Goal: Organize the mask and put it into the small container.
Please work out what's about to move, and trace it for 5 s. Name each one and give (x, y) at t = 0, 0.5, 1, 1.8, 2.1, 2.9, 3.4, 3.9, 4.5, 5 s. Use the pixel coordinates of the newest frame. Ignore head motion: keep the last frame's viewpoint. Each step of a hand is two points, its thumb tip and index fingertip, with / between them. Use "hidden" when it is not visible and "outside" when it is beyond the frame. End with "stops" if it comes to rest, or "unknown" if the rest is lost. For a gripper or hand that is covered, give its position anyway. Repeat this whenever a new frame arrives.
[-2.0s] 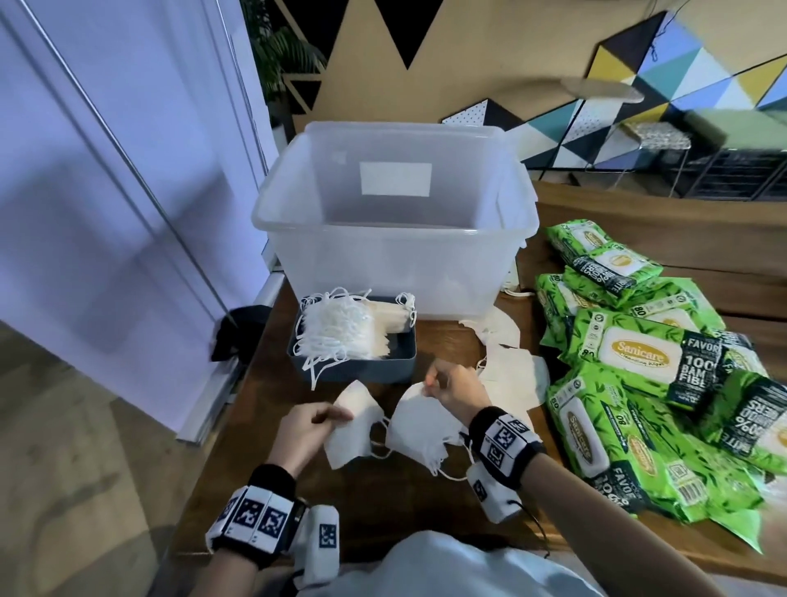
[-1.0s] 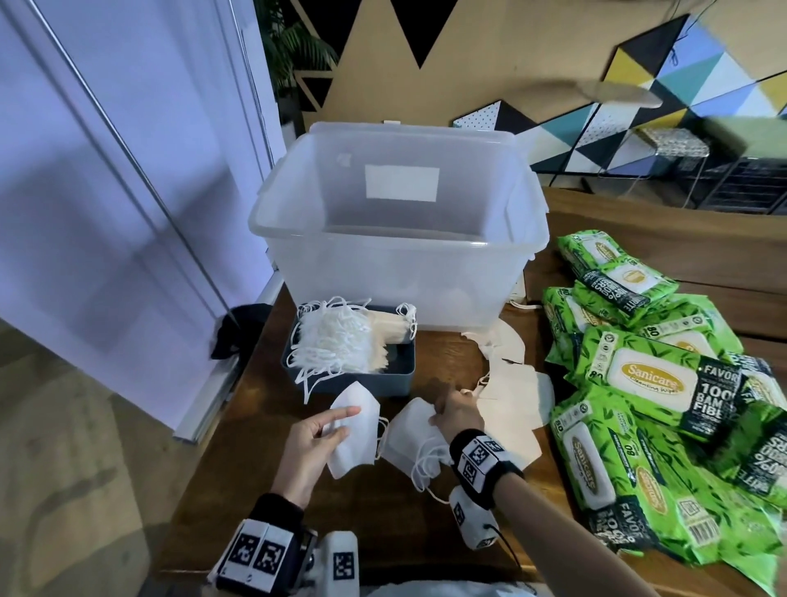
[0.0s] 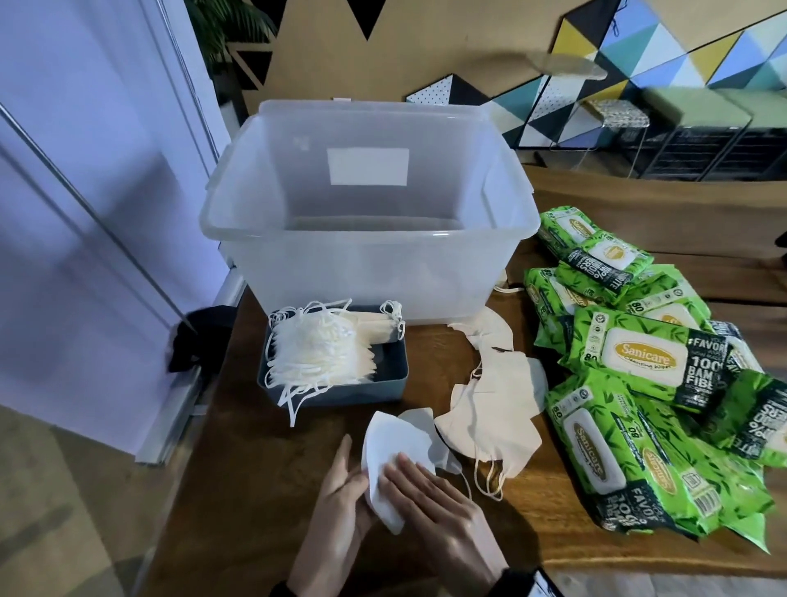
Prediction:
stack of white face masks: (391, 465) (378, 470) (334, 474) (373, 466) (383, 473) (368, 454) (384, 448) (400, 487) (341, 470) (353, 441)
white face mask: (428, 433) (428, 433) (405, 448) (386, 451) (391, 458) hidden hidden hidden hidden hidden
white face mask: (498, 421) (498, 421) (498, 421) (498, 421) (498, 421) (477, 424) (432, 517) (407, 481) hidden hidden
white face mask: hidden hidden hidden hidden hidden hidden (495, 433) (495, 433) (462, 426) (475, 423)
left hand: (368, 468)/(360, 429) (372, 459)/(375, 454) (313, 473)/(326, 466) (343, 459)/(361, 447) (347, 460)/(371, 455) (345, 444)/(358, 437) (384, 431)/(386, 432) (395, 431)/(398, 455) (323, 456)/(335, 451) (336, 425)/(344, 420)
right hand: (391, 517)/(376, 477) (388, 538)/(368, 490) (421, 437)/(432, 423) (382, 508)/(380, 510) (389, 524)/(382, 516) (506, 427)/(520, 411) (428, 464)/(422, 457) (396, 435)/(395, 418) (467, 449)/(474, 421) (489, 429)/(476, 416)

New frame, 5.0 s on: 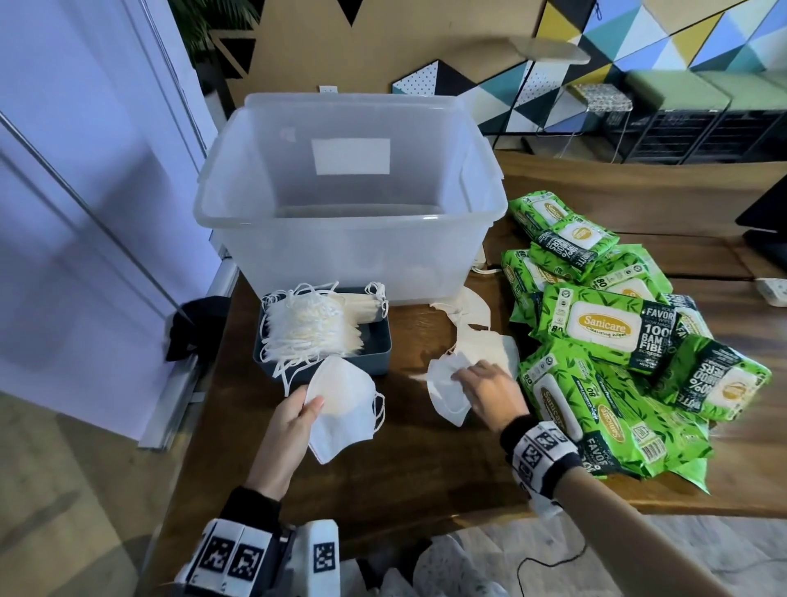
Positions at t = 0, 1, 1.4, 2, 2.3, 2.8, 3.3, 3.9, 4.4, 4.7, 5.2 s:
stack of white face masks: (341, 406) (366, 432) (352, 427) (359, 404) (367, 403) (380, 450) (362, 418) (371, 400) (376, 395) (370, 400) (359, 423)
white face mask: (449, 386) (373, 434) hidden hidden hidden hidden hidden hidden hidden hidden hidden
white face mask: (484, 350) (484, 350) (465, 363) (456, 353) (419, 449) (390, 461) hidden hidden hidden hidden hidden
white face mask: hidden hidden hidden (497, 377) (497, 377) (497, 377) (485, 363) (464, 340) (385, 399) (376, 403) hidden
left hand: (325, 393)/(332, 389) (357, 406)/(357, 408) (332, 407)/(333, 397) (343, 387)/(353, 379) (371, 387)/(380, 386) (386, 408)/(392, 404) (351, 402)/(352, 390) (350, 388)/(353, 377) (360, 402)/(370, 403) (349, 395)/(361, 393) (340, 411)/(344, 395)
right hand: (466, 396)/(454, 385) (390, 383)/(394, 374) (458, 379)/(458, 356) (473, 351)/(467, 346) (412, 403)/(406, 395) (372, 408)/(367, 391) (507, 353)/(514, 342) (464, 357)/(469, 340) (373, 413)/(371, 395) (360, 417)/(360, 409) (454, 370)/(471, 352)

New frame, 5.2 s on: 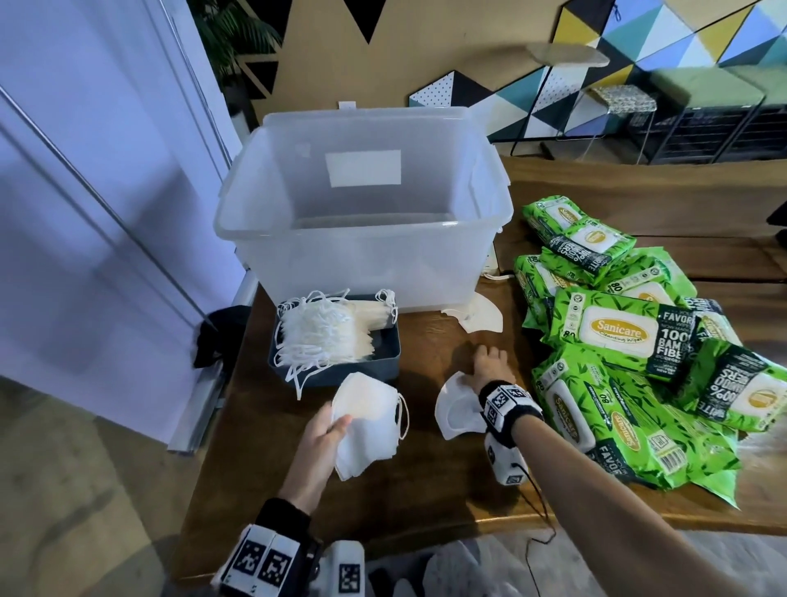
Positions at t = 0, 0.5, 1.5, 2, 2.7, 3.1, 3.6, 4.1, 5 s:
stack of white face masks: (365, 422) (375, 410) (391, 421) (390, 389) (400, 403) (386, 419) (378, 426) (391, 419) (369, 384)
white face mask: (459, 406) (451, 416) (394, 412) hidden hidden hidden hidden hidden hidden
white face mask: (476, 314) (476, 314) (476, 314) (474, 306) (409, 392) hidden hidden hidden hidden
left hand: (347, 409)/(351, 395) (357, 402)/(366, 388) (377, 401)/(384, 387) (372, 376)/(378, 365) (387, 393)/(393, 384) (365, 421)/(390, 421) (360, 421)/(369, 418) (375, 413)/(378, 401) (297, 376)/(327, 354)
right hand: (462, 373)/(480, 355) (447, 399)/(444, 391) (383, 374)/(387, 369) (487, 313)/(513, 304) (443, 391)/(431, 381) (363, 480)/(365, 454) (374, 476)/(373, 460) (390, 415)/(369, 417) (378, 374)/(373, 375)

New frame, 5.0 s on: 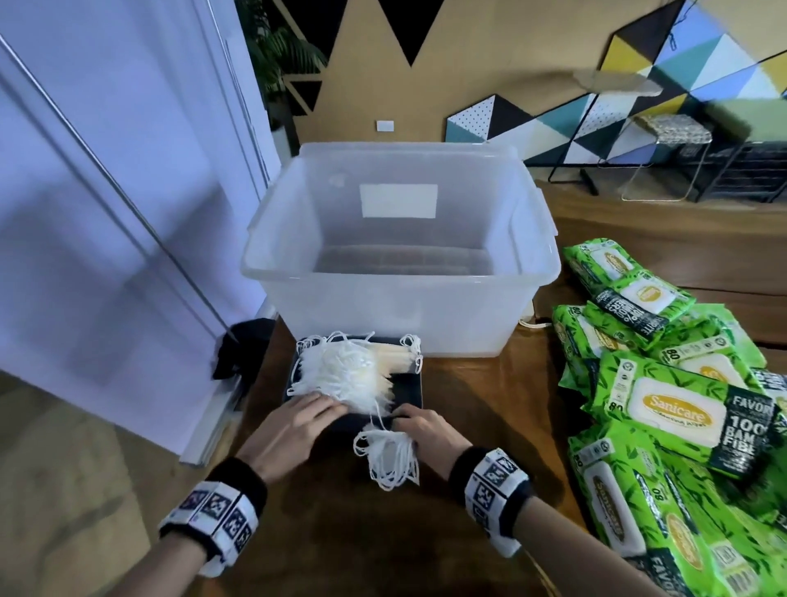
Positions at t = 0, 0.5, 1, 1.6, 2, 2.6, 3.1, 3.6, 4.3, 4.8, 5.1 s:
stack of white face masks: (389, 450) (391, 452) (402, 454) (358, 390) (350, 386) (348, 382) (341, 415) (343, 420) (342, 413) stops
left hand: (312, 435)/(346, 414) (321, 402)/(316, 418) (323, 406)/(333, 398) (309, 404)/(329, 388) (306, 411)/(306, 411) (323, 408)/(304, 411) (320, 405)/(329, 391) (309, 401)/(324, 397) (312, 403)/(322, 392) (315, 398)/(318, 396) (310, 393)/(315, 391)
right hand: (399, 440)/(393, 439) (400, 440)/(394, 441) (396, 444)/(395, 442) (365, 378)/(353, 370) (367, 379)/(350, 360) (357, 373)/(343, 349) (347, 411)/(334, 391) (370, 415)/(353, 406) (360, 403)/(350, 401) (362, 415)/(357, 411) (363, 408)/(362, 409)

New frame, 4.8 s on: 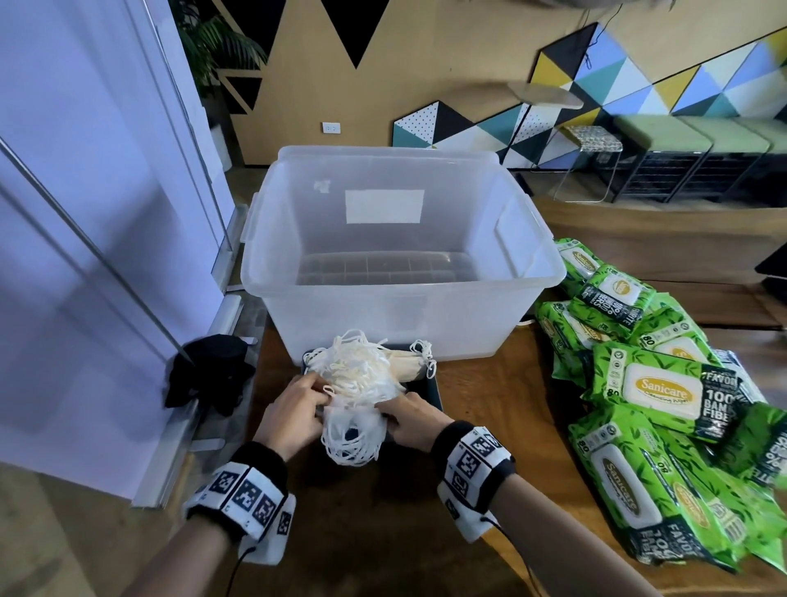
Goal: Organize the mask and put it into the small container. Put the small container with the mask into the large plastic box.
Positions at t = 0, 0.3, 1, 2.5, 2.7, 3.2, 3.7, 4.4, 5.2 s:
small dark blue container: (374, 396) (374, 396) (374, 396) (374, 396) (374, 396) (374, 396) (374, 396) (385, 424) (392, 198)
stack of white face masks: (354, 426) (352, 422) (352, 431) (357, 431) (357, 431) (357, 431) (357, 431) (357, 453) (361, 182)
left hand: (329, 414)/(331, 412) (323, 410)/(326, 408) (320, 409)/(321, 409) (314, 411)/(308, 368) (315, 419)/(308, 367) (315, 399)/(316, 378) (323, 406)/(316, 376) (324, 426)/(318, 371) (288, 176)/(322, 174)
right hand: (385, 426)/(376, 422) (385, 419)/(382, 419) (376, 430)/(371, 419) (423, 399)/(412, 385) (408, 388)/(405, 343) (425, 344)/(425, 356) (377, 361)/(383, 377) (459, 412)/(459, 407) (474, 181)/(470, 178)

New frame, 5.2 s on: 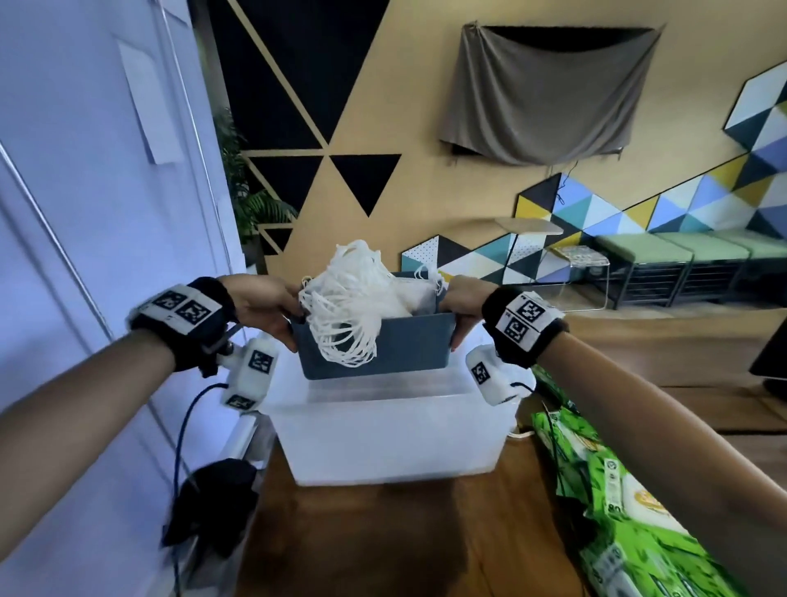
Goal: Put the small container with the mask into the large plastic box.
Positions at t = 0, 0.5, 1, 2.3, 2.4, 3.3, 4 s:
large clear plastic box: (391, 406) (391, 406) (391, 406) (385, 381) (381, 393) (387, 573) outside
small dark blue container: (371, 330) (378, 330) (367, 355) (352, 342) stops
stack of white face masks: (346, 322) (356, 333) (347, 364) (335, 346) stops
left hand: (297, 317)/(322, 315) (325, 322)/(323, 322) (320, 356)/(311, 353) (396, 409)/(412, 406) (397, 428)/(413, 424) outside outside
right hand: (440, 311)/(435, 310) (417, 324)/(418, 324) (403, 363)/(397, 366) (404, 295)/(391, 286) (401, 304)/(384, 295) (433, 392)/(410, 376) (481, 400)/(459, 379)

